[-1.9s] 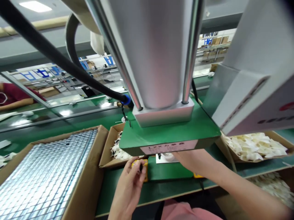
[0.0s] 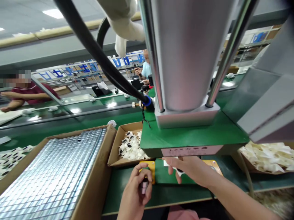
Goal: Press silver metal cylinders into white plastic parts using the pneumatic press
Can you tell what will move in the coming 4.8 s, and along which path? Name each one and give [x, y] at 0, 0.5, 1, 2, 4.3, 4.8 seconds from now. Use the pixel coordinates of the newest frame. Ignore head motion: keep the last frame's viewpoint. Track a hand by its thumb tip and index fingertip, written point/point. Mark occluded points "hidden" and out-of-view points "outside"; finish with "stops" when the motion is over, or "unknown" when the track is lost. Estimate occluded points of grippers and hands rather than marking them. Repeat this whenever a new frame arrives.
short stack of silver metal cylinders: [145, 185] [145, 179] [161, 163] [153, 162] [160, 160] hidden
left hand: [145, 171]/[147, 166] [146, 174]/[145, 172] [160, 157]/[163, 165] [153, 152]/[157, 161] [162, 151]/[163, 160] [182, 144]/[180, 148]

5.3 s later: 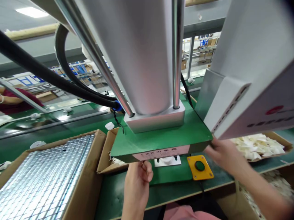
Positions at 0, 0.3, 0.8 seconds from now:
left hand: [142, 154]/[145, 158] [140, 164]/[140, 164] [140, 165]/[142, 164]
right hand: [194, 146]/[192, 145] [171, 151]/[168, 152] [168, 152]/[158, 149]

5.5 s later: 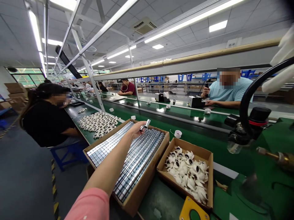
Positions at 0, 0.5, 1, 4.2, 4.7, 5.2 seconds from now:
long stack of silver metal cylinders: [146, 125] outside outside hidden hidden hidden
left hand: [148, 122]/[149, 122] [195, 214]/[199, 212] outside unknown

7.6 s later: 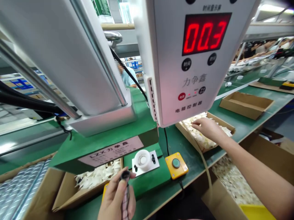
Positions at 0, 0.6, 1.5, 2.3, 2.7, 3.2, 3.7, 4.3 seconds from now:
long stack of silver metal cylinders: [125, 194] [137, 171] [124, 206] outside outside [115, 207] [112, 211] [112, 211]
left hand: [128, 174]/[129, 166] [135, 151]/[139, 152] [124, 185]/[130, 180] [115, 197]/[126, 186] [107, 204]/[117, 193] [121, 197]/[125, 189] [118, 202]/[121, 193] [117, 202]/[122, 193]
right hand: [191, 125]/[191, 127] [192, 126]/[193, 128] [195, 132]/[196, 133] [149, 159]/[143, 159] [150, 163]/[143, 156] [147, 162]/[144, 153] [145, 159]/[142, 154] [148, 162]/[144, 157]

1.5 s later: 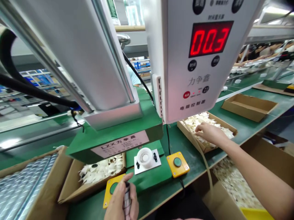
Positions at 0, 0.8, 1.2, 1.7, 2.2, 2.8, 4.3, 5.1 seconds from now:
long stack of silver metal cylinders: [127, 199] [122, 218] outside [118, 200] [115, 204] [116, 204] [112, 211] outside
left hand: [127, 180]/[132, 176] [118, 190]/[129, 181] [111, 196]/[120, 187] [124, 191]/[127, 185] [121, 195]/[124, 188] [121, 196]/[125, 188] [117, 203]/[125, 192] [112, 199]/[118, 191]
right hand: [197, 132]/[198, 133] [151, 157]/[146, 156] [153, 160]/[146, 153] [150, 160]/[146, 150] [148, 156]/[145, 152] [150, 159]/[146, 154] [132, 157]/[135, 154] [139, 191]/[134, 192]

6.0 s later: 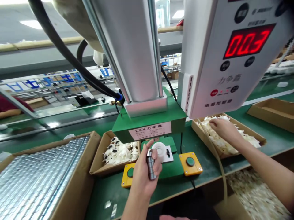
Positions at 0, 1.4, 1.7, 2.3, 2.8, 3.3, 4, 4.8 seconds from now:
long stack of silver metal cylinders: [151, 166] [129, 188] [130, 186] [137, 178] [145, 169] [158, 153] [130, 184] hidden
left hand: [148, 146]/[152, 144] [132, 181]/[132, 173] [132, 181]/[133, 174] unknown

